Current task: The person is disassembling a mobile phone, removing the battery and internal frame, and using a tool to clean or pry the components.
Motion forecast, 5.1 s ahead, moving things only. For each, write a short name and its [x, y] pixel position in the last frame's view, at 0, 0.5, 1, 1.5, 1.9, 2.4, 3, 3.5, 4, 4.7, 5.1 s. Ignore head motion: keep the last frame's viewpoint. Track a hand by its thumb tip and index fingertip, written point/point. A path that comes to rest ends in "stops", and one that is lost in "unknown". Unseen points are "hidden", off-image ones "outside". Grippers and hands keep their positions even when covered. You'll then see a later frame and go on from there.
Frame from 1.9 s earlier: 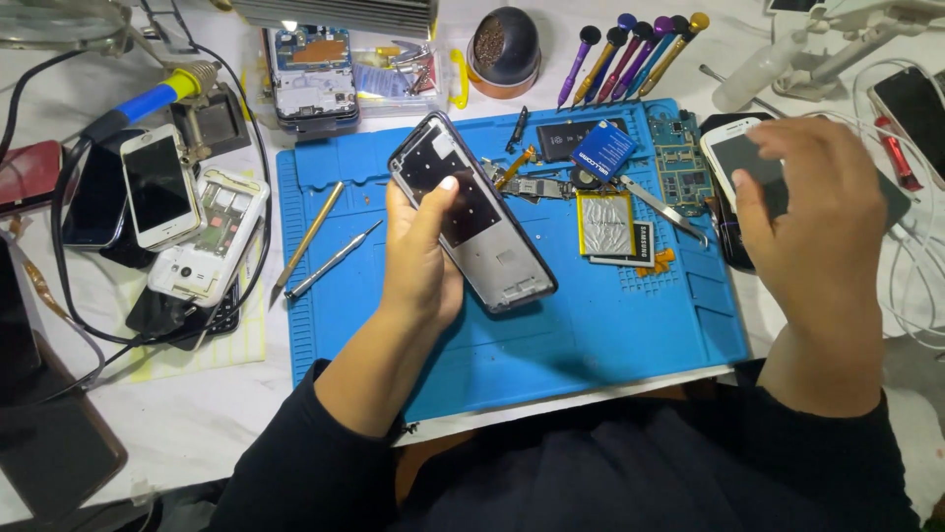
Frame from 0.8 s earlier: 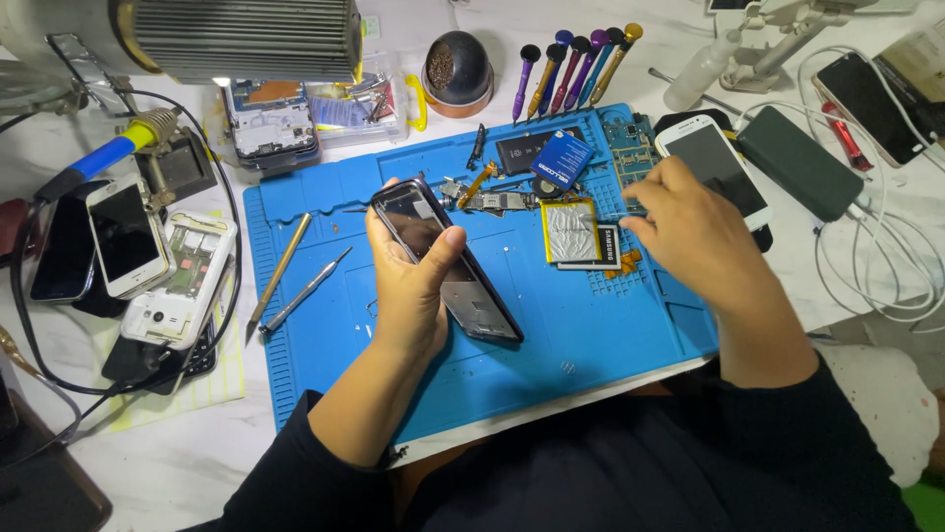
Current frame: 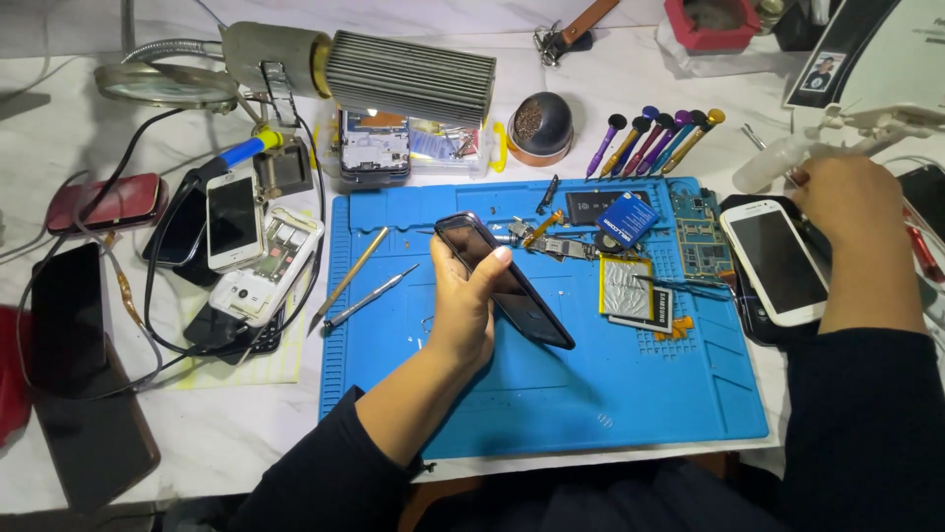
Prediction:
long metal pry tool: [768, 152] [788, 133] [841, 125] [778, 181] [693, 257] [685, 294] [633, 382] [684, 253] [686, 260] [695, 263] [620, 384]
left hand: [503, 253]/[475, 234] [497, 246]/[471, 229] [493, 242]/[470, 233] [515, 241]/[477, 232] [511, 241]/[472, 242] [494, 236]/[462, 244] [511, 245]/[461, 250] [509, 243]/[461, 245] stops
right hand: [797, 192]/[805, 187] [808, 181]/[816, 165] [853, 158]/[852, 137] unknown

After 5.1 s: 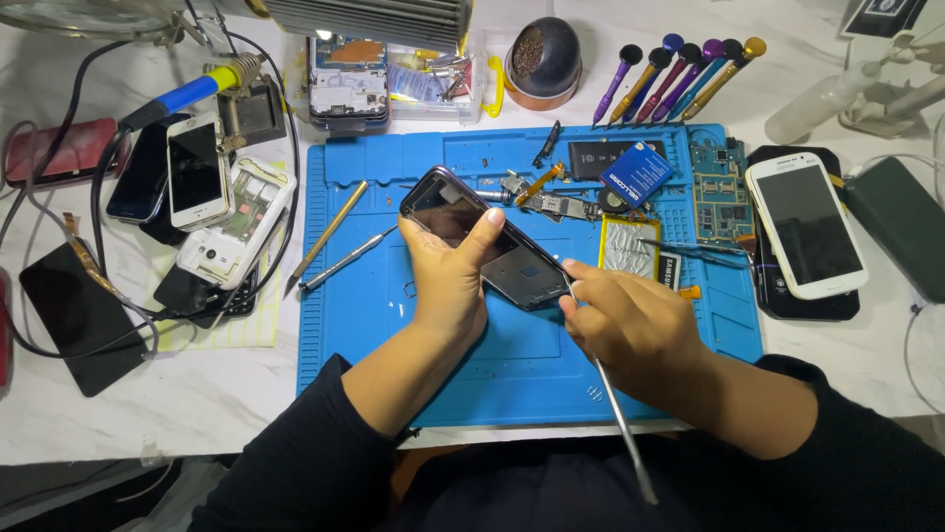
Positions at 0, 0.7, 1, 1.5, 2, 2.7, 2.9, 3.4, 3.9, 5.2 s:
dark phone back cover: hidden hidden hidden [499, 227] [498, 229] [493, 229] [495, 229] [493, 229] [499, 224] [518, 205]
long metal pry tool: [607, 387] [695, 225] [710, 249] [688, 223] [718, 273] [689, 309] [730, 279] [659, 351] [607, 394] [705, 278]
left hand: [498, 207]/[440, 199] [497, 205]/[445, 197] [495, 201]/[447, 199] [498, 200]/[451, 203] [506, 215]/[435, 179] [496, 214]/[438, 199] [501, 212]/[439, 192] [498, 212]/[434, 190] [497, 220]/[426, 190] [470, 222]/[415, 160]
right hand: [559, 301]/[580, 319] [602, 242]/[623, 247] [603, 247]/[625, 260] [604, 240]/[628, 250] [595, 275]/[628, 288] [587, 288]/[617, 310] [595, 275]/[625, 285] [573, 300]/[602, 314] [555, 315]/[577, 330] [594, 255]/[620, 263]

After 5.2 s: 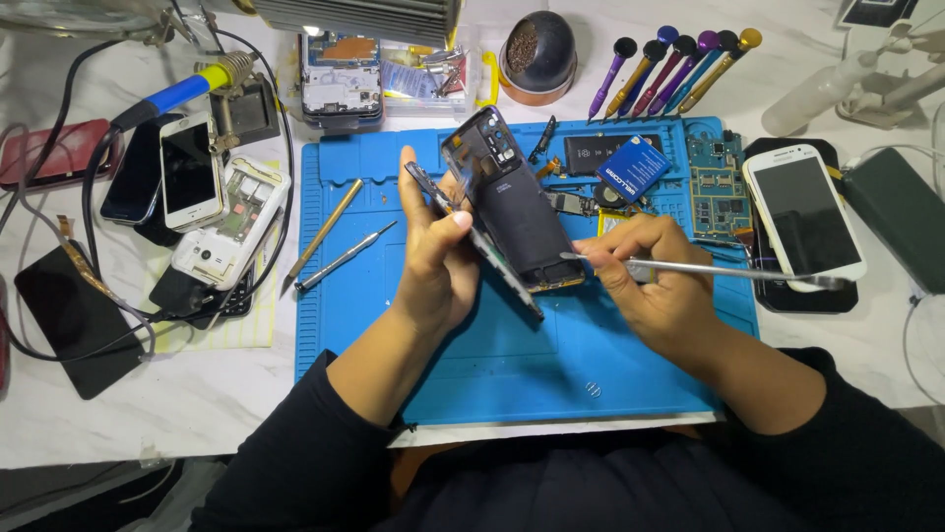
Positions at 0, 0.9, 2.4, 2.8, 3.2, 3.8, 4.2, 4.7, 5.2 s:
phone body with battery: [475, 242] [458, 243] [555, 352] [572, 388] [552, 388] [520, 323] [532, 313] stops
dark phone back cover: [512, 199] [510, 194] [526, 159] stops
long metal pry tool: [701, 270] [550, 335] hidden [598, 314] stops
thick silver precision screwdriver: [485, 189] [485, 189] [485, 189] [485, 189] [433, 184] [522, 142] [678, 192] [673, 285] [662, 291]
left hand: [465, 218]/[409, 156] [413, 184]/[457, 151] [579, 304]/[616, 295] [605, 354]/[636, 353] [602, 360]/[634, 358] [525, 308]/[575, 234] [533, 306]/[576, 230] [534, 287]/[578, 248] [535, 290]/[569, 237]
right hand: [590, 249]/[616, 257] [563, 334]/[575, 328] [604, 276]/[595, 273] [559, 259]/[545, 256] [482, 205]/[473, 196] [529, 149]/[533, 135] [696, 184]/[714, 183] [635, 294]/[625, 267] [618, 299]/[618, 273]

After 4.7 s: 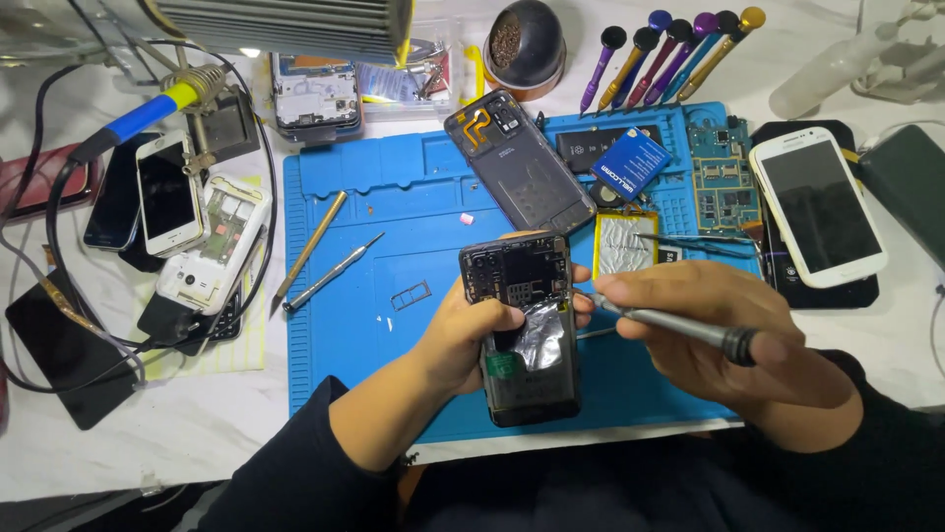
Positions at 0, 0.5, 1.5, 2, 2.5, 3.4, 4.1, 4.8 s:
thick silver precision screwdriver: [672, 324] [659, 332] [618, 318] [607, 320] [604, 306] [602, 261] [606, 256] [623, 241]
left hand: [523, 316]/[572, 265] [525, 319]/[561, 254] [521, 311]/[557, 267] [538, 310]/[546, 268] [537, 309]/[542, 270] [517, 280]/[560, 261] [528, 280]/[552, 258] [484, 243]/[557, 256]
right hand: [633, 322]/[620, 292] [614, 328]/[613, 301] [602, 310]/[595, 296] [594, 319]/[631, 342] [592, 316]/[641, 318] [593, 280]/[641, 230] [596, 276]/[650, 220] [601, 260]/[676, 215]

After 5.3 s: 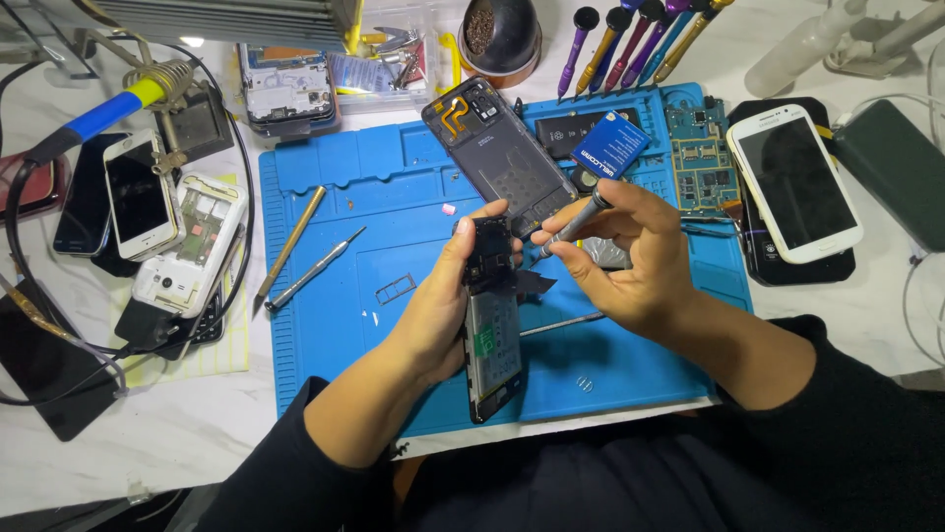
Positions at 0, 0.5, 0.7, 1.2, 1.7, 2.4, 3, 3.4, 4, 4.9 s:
thick silver precision screwdriver: [571, 226] [566, 238] [562, 237] [555, 222] [566, 236] [596, 287] [629, 301] [623, 287] [628, 301] [601, 330]
left hand: [466, 222]/[508, 205] [486, 235]/[510, 204] [488, 240]/[512, 205] [453, 218]/[496, 195] [451, 218]/[501, 199] [498, 288]/[508, 203] [491, 276]/[524, 227] [488, 264]/[533, 236] [506, 316]/[531, 213] [508, 321]/[533, 214]
right hand: [556, 250]/[603, 184] [549, 261]/[611, 205] [545, 255]/[598, 195] [537, 243]/[572, 185] [545, 253]/[592, 202] [595, 302]/[661, 271] [620, 308]/[699, 303] [619, 296]/[702, 289] [620, 313]/[713, 299] [593, 335]/[585, 314]

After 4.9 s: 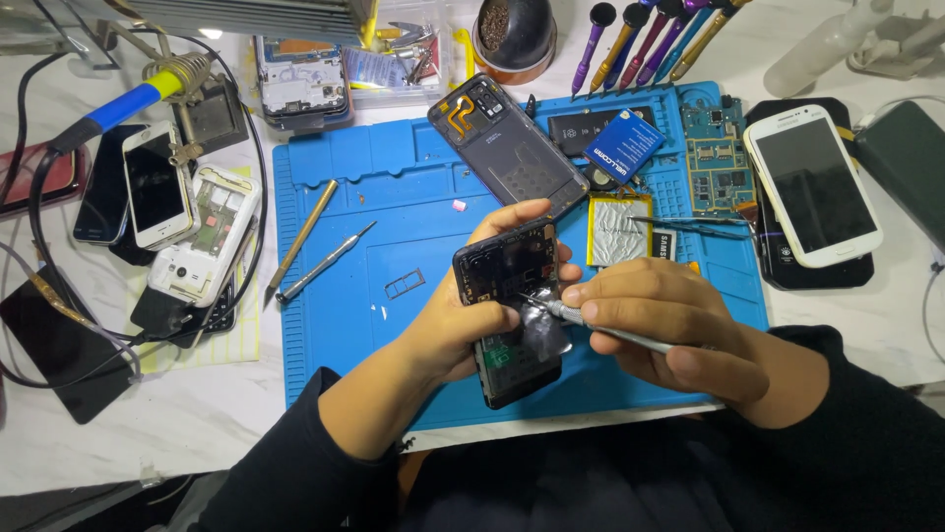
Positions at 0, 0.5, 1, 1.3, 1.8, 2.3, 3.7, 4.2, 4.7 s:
phone body with battery: [511, 310] [484, 293] [485, 293] [483, 292] [490, 300] [488, 299] [481, 296] stops
thick silver precision screwdriver: [608, 328] [570, 287] [565, 285] [572, 278] [570, 293] [580, 293] [538, 284] [534, 274] [530, 271]
left hand: [515, 317]/[543, 210] [409, 229]/[501, 188] [407, 227]/[498, 185] [409, 226]/[495, 184] [419, 251]/[505, 198] [421, 251]/[504, 197] [408, 245]/[493, 191] [403, 242]/[491, 188] [405, 231]/[490, 186]
right hand: [600, 333]/[592, 311] [571, 306]/[597, 299] [577, 306]/[581, 302] [577, 297]/[574, 274] [569, 302]/[570, 253] [561, 306]/[579, 254] [550, 288]/[604, 318] [538, 280]/[602, 307] [532, 288]/[573, 281]

